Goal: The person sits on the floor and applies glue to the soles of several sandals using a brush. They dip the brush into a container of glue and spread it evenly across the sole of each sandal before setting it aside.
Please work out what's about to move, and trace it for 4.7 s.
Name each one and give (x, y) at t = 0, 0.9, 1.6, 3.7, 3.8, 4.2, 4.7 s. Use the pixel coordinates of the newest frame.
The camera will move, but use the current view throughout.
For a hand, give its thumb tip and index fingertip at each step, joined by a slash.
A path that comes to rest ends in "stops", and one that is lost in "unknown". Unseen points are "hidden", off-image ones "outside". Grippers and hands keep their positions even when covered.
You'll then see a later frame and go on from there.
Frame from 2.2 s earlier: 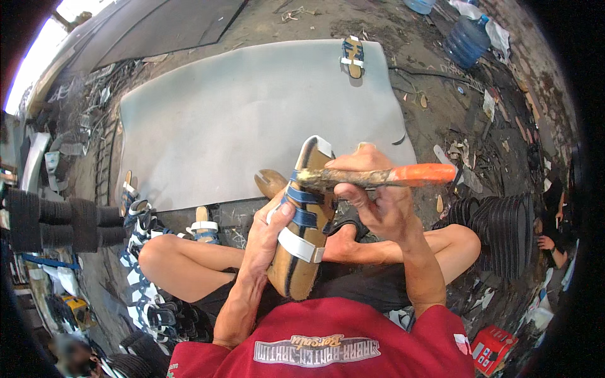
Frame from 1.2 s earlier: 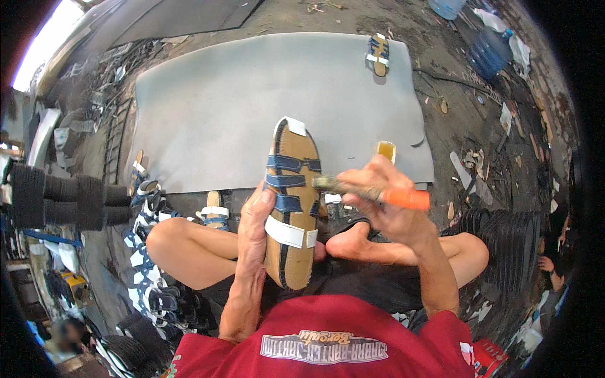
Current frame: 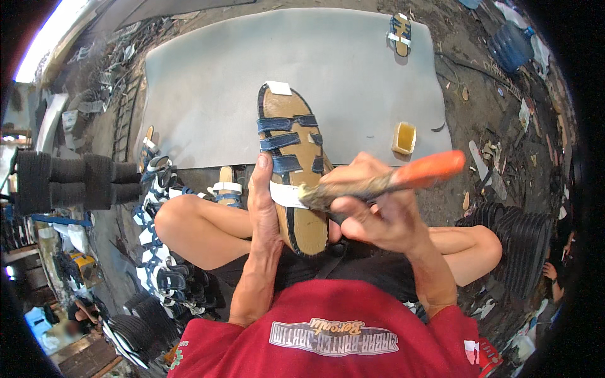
glue brush with orange handle: (380, 183) (455, 130) (416, 150) (418, 145) stops
blue and white strapped sandal: (292, 168) (257, 156) (293, 149) (368, 28) stops
blue and white strapped sandal: hidden hidden hidden hidden hidden (126, 181) (155, 178)
wooden shoe last: hidden hidden hidden (418, 133) (416, 142) (353, 170) (310, 166)
left hand: (259, 155)/(294, 142) (216, 162)/(247, 143) (262, 147)/(287, 135) (287, 72)/(284, 72) (274, 81)/(273, 80) (120, 188)/(116, 182) (160, 155)/(169, 158)
right hand: (330, 219)/(328, 189) (458, 127)/(442, 125) (424, 144)/(418, 157) (428, 177)/(398, 173) (425, 179)/(395, 170) (417, 169)/(391, 158) (387, 168)/(370, 162)

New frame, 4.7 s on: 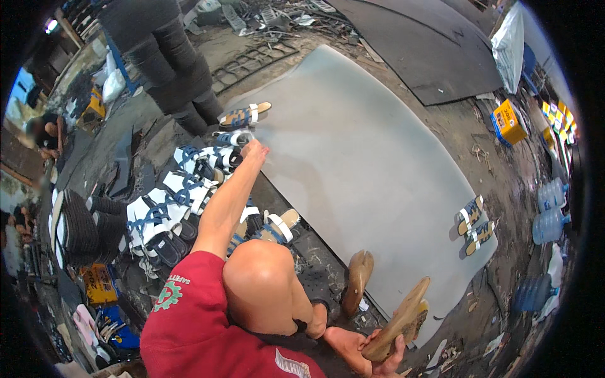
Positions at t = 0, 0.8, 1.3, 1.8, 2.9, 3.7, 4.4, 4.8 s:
glue brush with orange handle: (420, 322) (420, 322) (420, 322) (420, 322) (420, 322) (412, 320) (434, 330) (424, 314)
blue and white strapped sandal: (234, 139) (301, 112) (286, 123) (411, 203) (396, 295) (360, 317) (362, 311) (365, 303)
wooden shoe last: (397, 321) (380, 302) (409, 311) stops
wooden shoe last: (356, 282) (356, 282) (361, 274) (402, 315) (385, 325) (334, 340) (345, 335) (335, 333)
left hand: (259, 131)/(260, 139) (300, 180)/(321, 169) (301, 206)/(310, 186) (383, 283)/(389, 275) (402, 307)/(406, 290) (369, 283)/(380, 300) (364, 284)/(375, 295) (364, 279)/(378, 287)
right hand: (405, 334)/(395, 317) (381, 298)/(381, 296) (357, 285)/(382, 276) (386, 344)/(423, 325) (404, 331)/(421, 315) (421, 322)/(411, 320) (439, 325)/(432, 324) (428, 311)/(424, 316)

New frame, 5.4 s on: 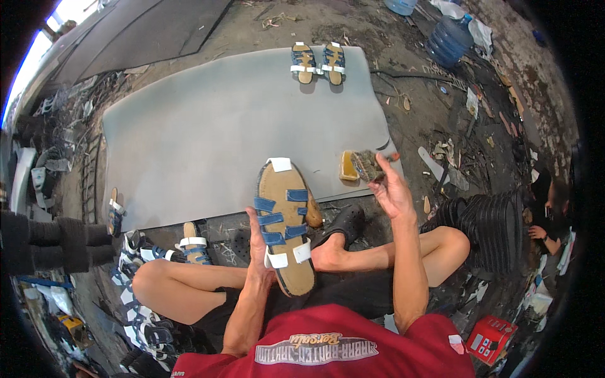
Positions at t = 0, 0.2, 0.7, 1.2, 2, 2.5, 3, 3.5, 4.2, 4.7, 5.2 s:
glue brush with orange handle: (372, 164) (364, 166) (380, 208) (345, 200) (330, 200) (359, 150) (318, 188) (316, 191) (313, 200) (293, 183) (371, 156)
blue and white strapped sandal: (285, 227) (295, 233) (288, 237) (286, 240) (266, 247) (265, 252) (277, 253) (263, 252) (244, 248) (262, 249) (253, 227)
left hand: (245, 210)/(288, 200) (254, 215)/(297, 205) (264, 244)/(283, 208) (274, 245)/(281, 212) (239, 252)/(268, 231) (237, 244)/(271, 229) (234, 237)/(273, 231) (223, 228)/(258, 217) (204, 230)/(241, 209) (216, 231)/(253, 217) (220, 223)/(250, 209)
right hand: (382, 154)/(370, 159) (357, 166)/(348, 166) (334, 208)/(338, 191) (307, 201)/(318, 185) (289, 208)/(299, 192) (310, 169)/(316, 161) (280, 210)/(281, 188) (298, 215)/(295, 200) (291, 220)/(287, 199) (284, 199)/(279, 183) (361, 154)/(367, 160)

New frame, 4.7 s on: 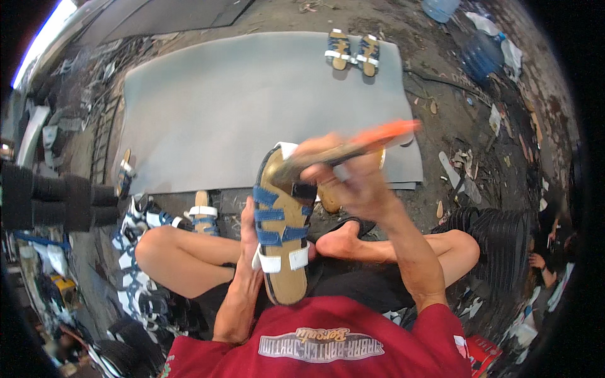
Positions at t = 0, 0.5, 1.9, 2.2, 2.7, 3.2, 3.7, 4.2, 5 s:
glue brush with orange handle: (340, 153) (396, 150) (338, 180) (332, 142) (334, 129) (348, 168) (345, 142) (335, 169) (331, 137)
blue and white strapped sandal: (284, 224) (276, 201) (293, 195) (305, 210) (300, 208) (269, 201) (276, 205) (260, 203) (258, 205)
left hand: (238, 199)/(278, 190) (243, 191)/(274, 182) (263, 186)/(297, 183) (284, 186)/(304, 178) (279, 196)/(295, 176) (237, 191)/(271, 182) (235, 197)/(279, 194) (227, 196)/(265, 189) (222, 200)/(262, 187)
right hand: (323, 171)/(318, 155) (387, 147)/(391, 153) (318, 187)/(319, 173) (310, 153)/(313, 139) (307, 145)/(309, 133) (326, 175)/(323, 163) (327, 159)/(324, 140) (312, 190)/(304, 177) (303, 165)/(295, 149)

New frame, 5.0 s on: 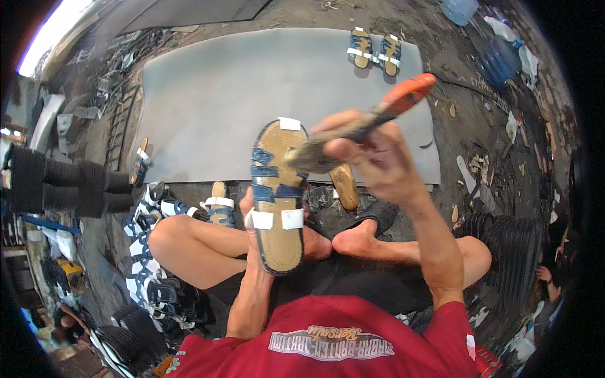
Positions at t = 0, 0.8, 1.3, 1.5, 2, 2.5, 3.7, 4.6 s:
glue brush with orange handle: (357, 130) (342, 171) (376, 184) (316, 160) (315, 209) (343, 171) (342, 172) (362, 150)
blue and white strapped sandal: (278, 197) (262, 195) (263, 193) (267, 190) (261, 172) (266, 178) (281, 186) (281, 194)
wooden shoe last: hidden hidden hidden hidden hidden (273, 235) (277, 237) (272, 248)
left hand: (242, 190)/(283, 179) (230, 191)/(269, 179) (223, 193)/(260, 177) (227, 189)/(261, 172) (241, 179)/(257, 163) (225, 171)/(256, 157) (256, 178)/(274, 164) (263, 191)/(274, 165)
right hand: (329, 156)/(321, 141) (314, 198)/(307, 177) (322, 205)/(315, 172) (285, 186)/(282, 174) (276, 231)/(268, 207) (319, 194)/(312, 179) (311, 181)/(305, 164) (325, 167)/(319, 153)

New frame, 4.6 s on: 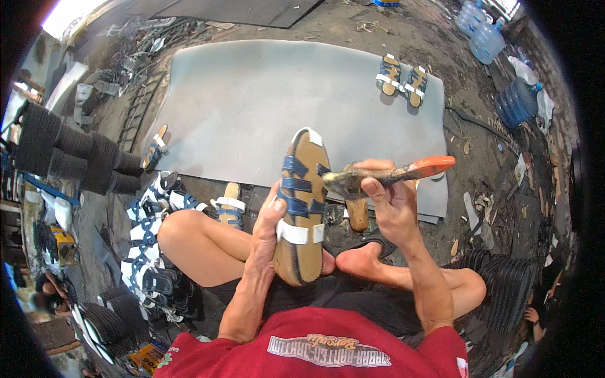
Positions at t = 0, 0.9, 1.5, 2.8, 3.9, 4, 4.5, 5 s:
glue brush with orange handle: (386, 176) (370, 157) (424, 157) (421, 200) (419, 196) stops
blue and white strapped sandal: (302, 206) (314, 227) (326, 218) (308, 187) (357, 72) (360, 71) stops
wooden shoe last: (285, 257) (291, 271) hidden hidden (357, 192) (356, 193) (362, 189) (384, 183)
left hand: (287, 200)/(298, 177) (292, 223)/(301, 193) (286, 214)/(314, 202) (265, 183)/(297, 174) (342, 65)/(342, 64) (348, 65)/(348, 63) (337, 67)/(335, 66) (202, 131)/(196, 135)
right hand: (352, 187)/(347, 173) (335, 175)/(335, 164) (412, 152)/(398, 143) (422, 202)/(414, 207) (374, 211)/(375, 205) (374, 211)/(374, 205) (390, 200)/(377, 200) (413, 197)/(384, 185)

